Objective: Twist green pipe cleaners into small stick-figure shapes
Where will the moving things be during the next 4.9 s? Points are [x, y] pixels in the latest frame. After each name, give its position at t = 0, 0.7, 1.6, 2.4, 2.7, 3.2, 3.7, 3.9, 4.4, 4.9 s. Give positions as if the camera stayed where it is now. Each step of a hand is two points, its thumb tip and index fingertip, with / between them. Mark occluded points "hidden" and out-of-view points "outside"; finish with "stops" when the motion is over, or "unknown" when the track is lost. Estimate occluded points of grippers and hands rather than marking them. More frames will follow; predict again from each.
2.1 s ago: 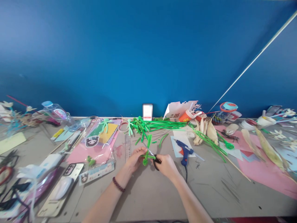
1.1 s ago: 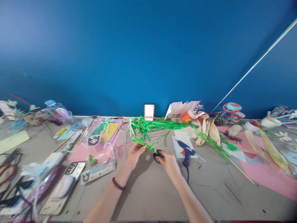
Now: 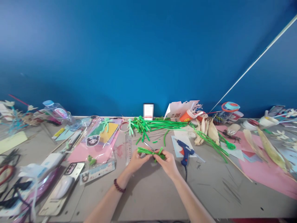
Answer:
green pipe cleaner stick figure: [151, 153] [149, 153] [153, 154] [155, 152] [156, 153] [157, 156] [157, 156] [158, 155] [154, 156] [157, 153]
left hand: [152, 155]/[152, 153] [152, 154]/[151, 154] [149, 152]/[153, 156] [158, 157]/[160, 157] [159, 158]/[159, 159] [159, 161]/[161, 163] [159, 160]/[159, 165] [150, 150]/[149, 158] [151, 150]/[153, 148] [158, 158]/[157, 151]

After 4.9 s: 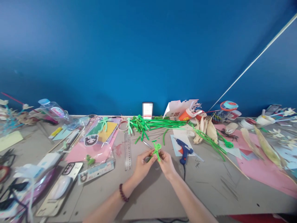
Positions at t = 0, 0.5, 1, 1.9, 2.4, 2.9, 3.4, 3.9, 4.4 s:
green pipe cleaner stick figure: [156, 152] [154, 155] [151, 153] [149, 153] [150, 151] [150, 150] [149, 151] [149, 148] [150, 147]
left hand: [157, 157]/[157, 150] [152, 152]/[154, 152] [150, 151]/[152, 150] [149, 150]/[151, 153] [151, 151]/[154, 151] [150, 151]/[153, 151] [150, 152]/[151, 153] [151, 152]/[152, 151] [151, 152]/[153, 150]
right hand: [153, 157]/[154, 155] [155, 153]/[152, 155] [155, 153]/[152, 159] [151, 154]/[148, 160] [153, 153]/[150, 155] [152, 154]/[152, 159] [151, 155]/[151, 159] [152, 154]/[150, 158] [153, 153]/[150, 155]

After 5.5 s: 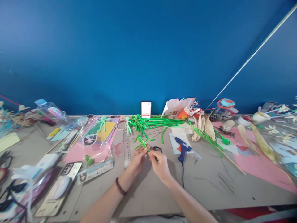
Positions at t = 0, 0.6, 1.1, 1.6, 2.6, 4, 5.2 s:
right hand: [150, 153]/[148, 158] [152, 154]/[148, 153] [151, 154]/[148, 160] [153, 150]/[147, 152] [154, 149]/[152, 148] [149, 155]/[149, 157] [154, 153]/[151, 147]

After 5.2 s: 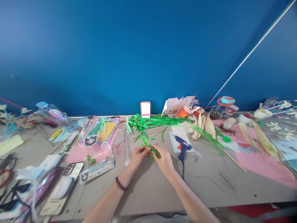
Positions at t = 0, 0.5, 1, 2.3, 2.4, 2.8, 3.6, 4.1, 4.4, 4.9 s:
green pipe cleaner stick figure: [148, 147] [147, 146] [147, 147] [152, 151] [153, 149] [154, 148] [155, 148] [157, 147] [157, 147] [154, 150]
right hand: [154, 152]/[151, 147] [155, 151]/[150, 148] [155, 153]/[151, 152] [153, 151]/[152, 153] [154, 150]/[153, 151] [153, 150]/[154, 149] [153, 150]/[152, 149] [154, 150]/[155, 151] stops

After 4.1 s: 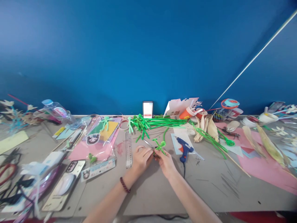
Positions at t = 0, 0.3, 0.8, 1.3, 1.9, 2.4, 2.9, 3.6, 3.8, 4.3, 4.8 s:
green pipe cleaner stick figure: [159, 147] [159, 147] [155, 150] [153, 149] [148, 146] [146, 142] stops
short green pipe cleaner piece: [165, 134] [165, 134] [165, 134] [165, 134] [165, 134] [165, 136] [163, 134] [156, 133] [153, 132] [153, 142] [151, 143]
left hand: [151, 154]/[155, 153] [151, 155]/[156, 153] [151, 148]/[154, 152] [154, 153]/[153, 153] [151, 148]/[151, 147] [149, 147]/[147, 142] [148, 147]/[147, 143] [147, 146]/[146, 142] [147, 145]/[145, 141] [145, 144]/[143, 140] [145, 143]/[144, 141]
right hand: [155, 151]/[156, 151] [156, 150]/[157, 151] [158, 148]/[157, 150] [155, 151]/[154, 147] [157, 152]/[155, 148] [164, 130]/[169, 132] [165, 126]/[168, 131] [161, 129]/[159, 129] [159, 131]/[157, 132] [151, 144]/[149, 144] [151, 144]/[150, 144]

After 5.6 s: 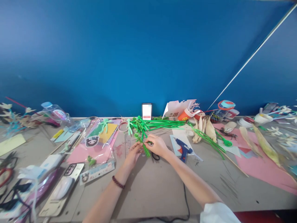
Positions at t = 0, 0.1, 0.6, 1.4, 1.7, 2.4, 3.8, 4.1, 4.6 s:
left hand: [143, 145]/[142, 145] [143, 144]/[144, 144] [146, 146]/[145, 145] [147, 146]/[148, 150] [143, 144]/[145, 144] [144, 145]/[144, 145] [140, 144]/[139, 142] stops

